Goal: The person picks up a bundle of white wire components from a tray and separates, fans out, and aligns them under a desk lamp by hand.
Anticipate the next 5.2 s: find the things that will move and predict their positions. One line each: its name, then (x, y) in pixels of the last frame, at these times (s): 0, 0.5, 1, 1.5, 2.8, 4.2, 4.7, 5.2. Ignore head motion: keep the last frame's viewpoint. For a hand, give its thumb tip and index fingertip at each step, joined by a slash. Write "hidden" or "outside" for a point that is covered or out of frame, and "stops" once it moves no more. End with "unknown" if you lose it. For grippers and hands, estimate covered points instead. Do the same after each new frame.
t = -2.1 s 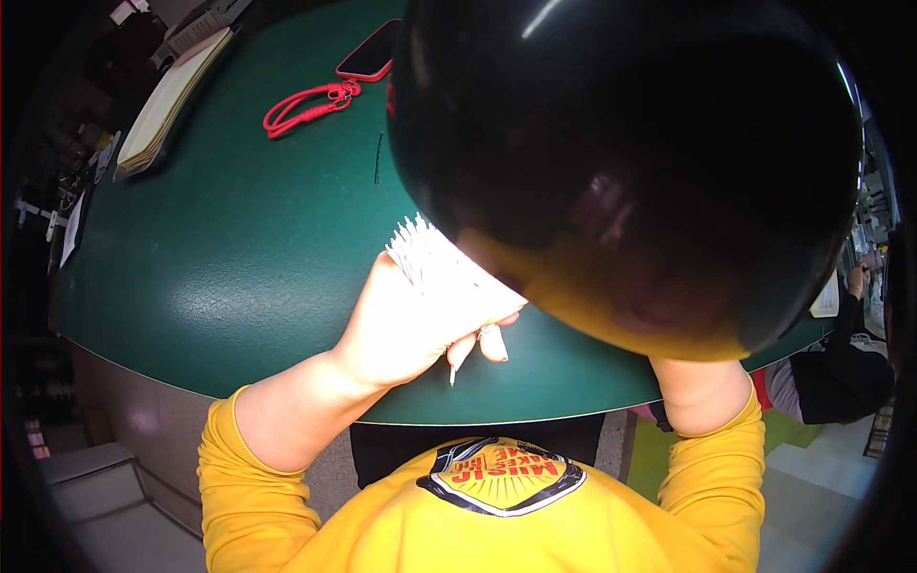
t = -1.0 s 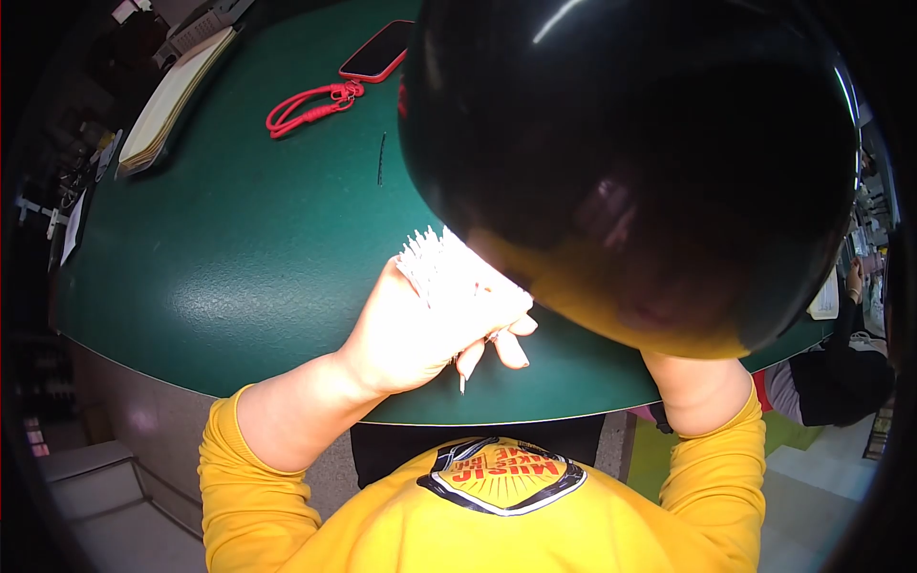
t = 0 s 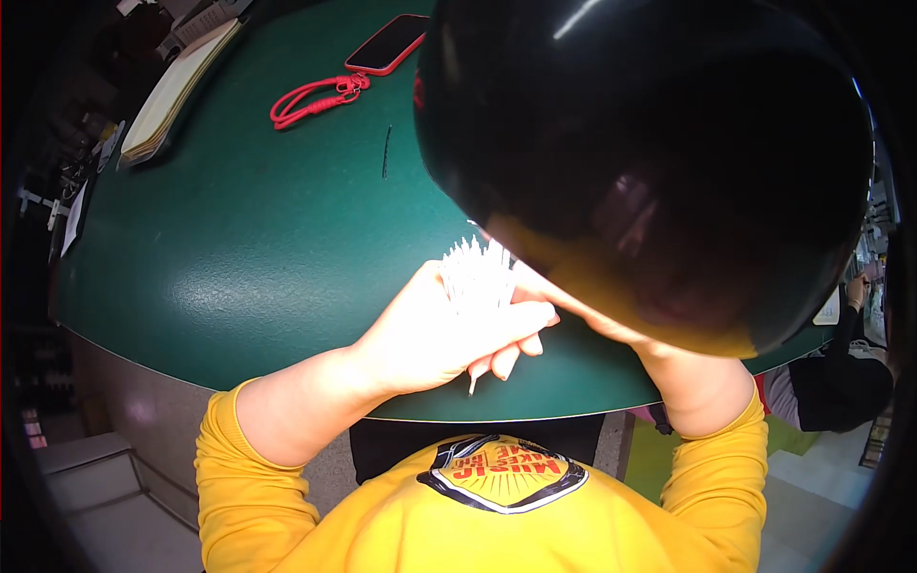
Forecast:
bundle of white wire components: (479, 285) (457, 272) (451, 272) (455, 271) (457, 264) (447, 262) (452, 263) (454, 266)
left hand: (525, 297)/(526, 310) (529, 284)/(532, 304) (510, 294)/(519, 302) (511, 297)/(525, 299) (530, 284)/(539, 302) (518, 289)/(517, 292) (519, 297)/(518, 300) (508, 293)/(523, 293)

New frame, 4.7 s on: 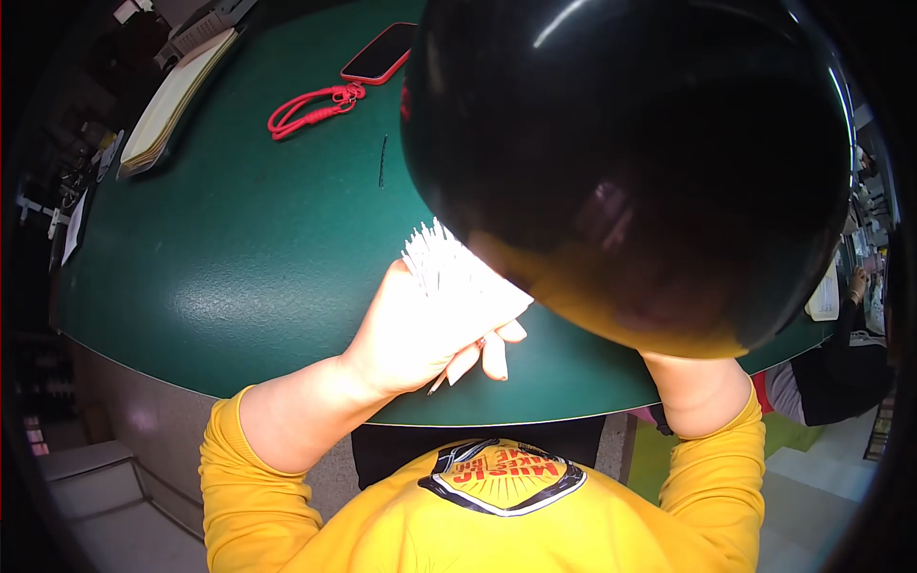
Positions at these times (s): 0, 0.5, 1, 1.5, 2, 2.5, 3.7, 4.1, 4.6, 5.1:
bundle of white wire components: (447, 271) (449, 273) (455, 280) (474, 287) (439, 272) (438, 271) (479, 290) (443, 271) (443, 269) (446, 276)
left hand: (513, 303)/(513, 306) (502, 299)/(517, 298) (507, 288)/(524, 300) (542, 297)/(539, 323) (499, 292)/(502, 314) (496, 292)/(505, 308) (512, 299)/(522, 307) (508, 290)/(513, 291) (517, 292)/(515, 290) (510, 301)/(511, 299)

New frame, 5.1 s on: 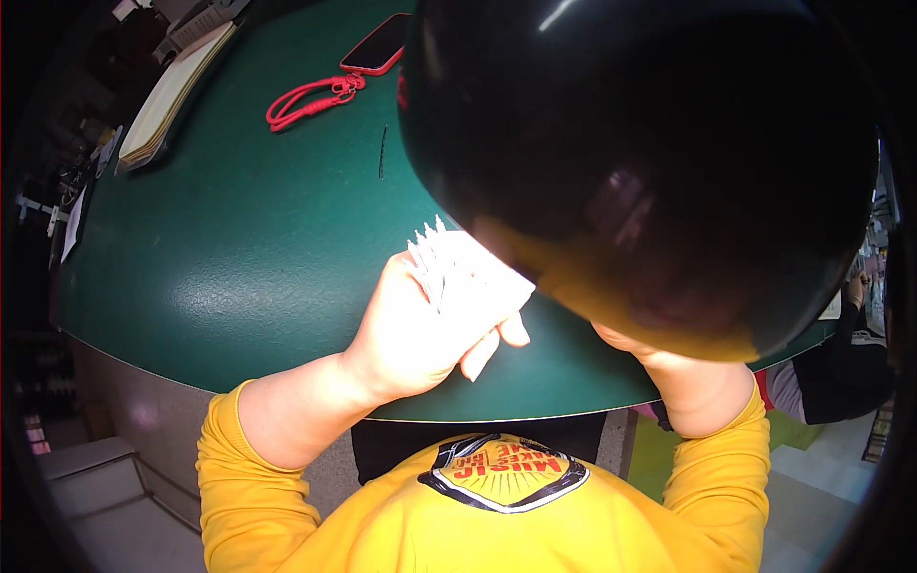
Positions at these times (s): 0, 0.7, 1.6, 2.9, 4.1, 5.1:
bundle of white wire components: (447, 269) (446, 272) (408, 287) (469, 263) (449, 276) (458, 277)
left hand: (512, 295)/(514, 293) (504, 292)/(528, 295) (461, 278)/(493, 277) (532, 300)/(533, 308) (513, 288)/(528, 298) (517, 292)/(530, 320)

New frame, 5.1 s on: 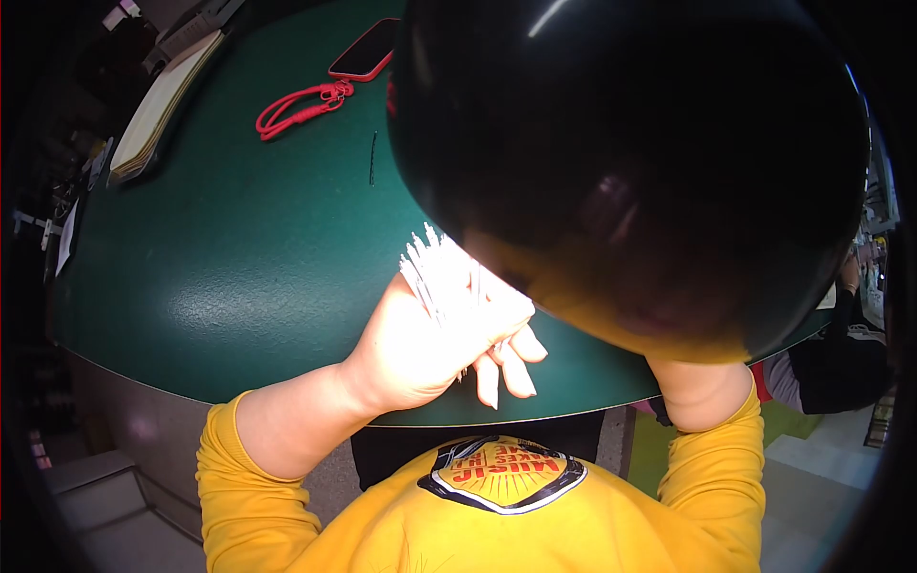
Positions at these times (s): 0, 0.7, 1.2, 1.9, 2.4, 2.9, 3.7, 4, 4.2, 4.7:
left hand: (509, 295)/(523, 323) (494, 297)/(521, 326) (496, 302)/(529, 319) (495, 301)/(529, 312) (494, 299)/(530, 316) (513, 306)/(541, 331) (501, 284)/(522, 302) (509, 291)/(516, 302) stops
right hand: (553, 308)/(545, 268) (542, 285)/(540, 242) (543, 299)/(543, 244) unknown

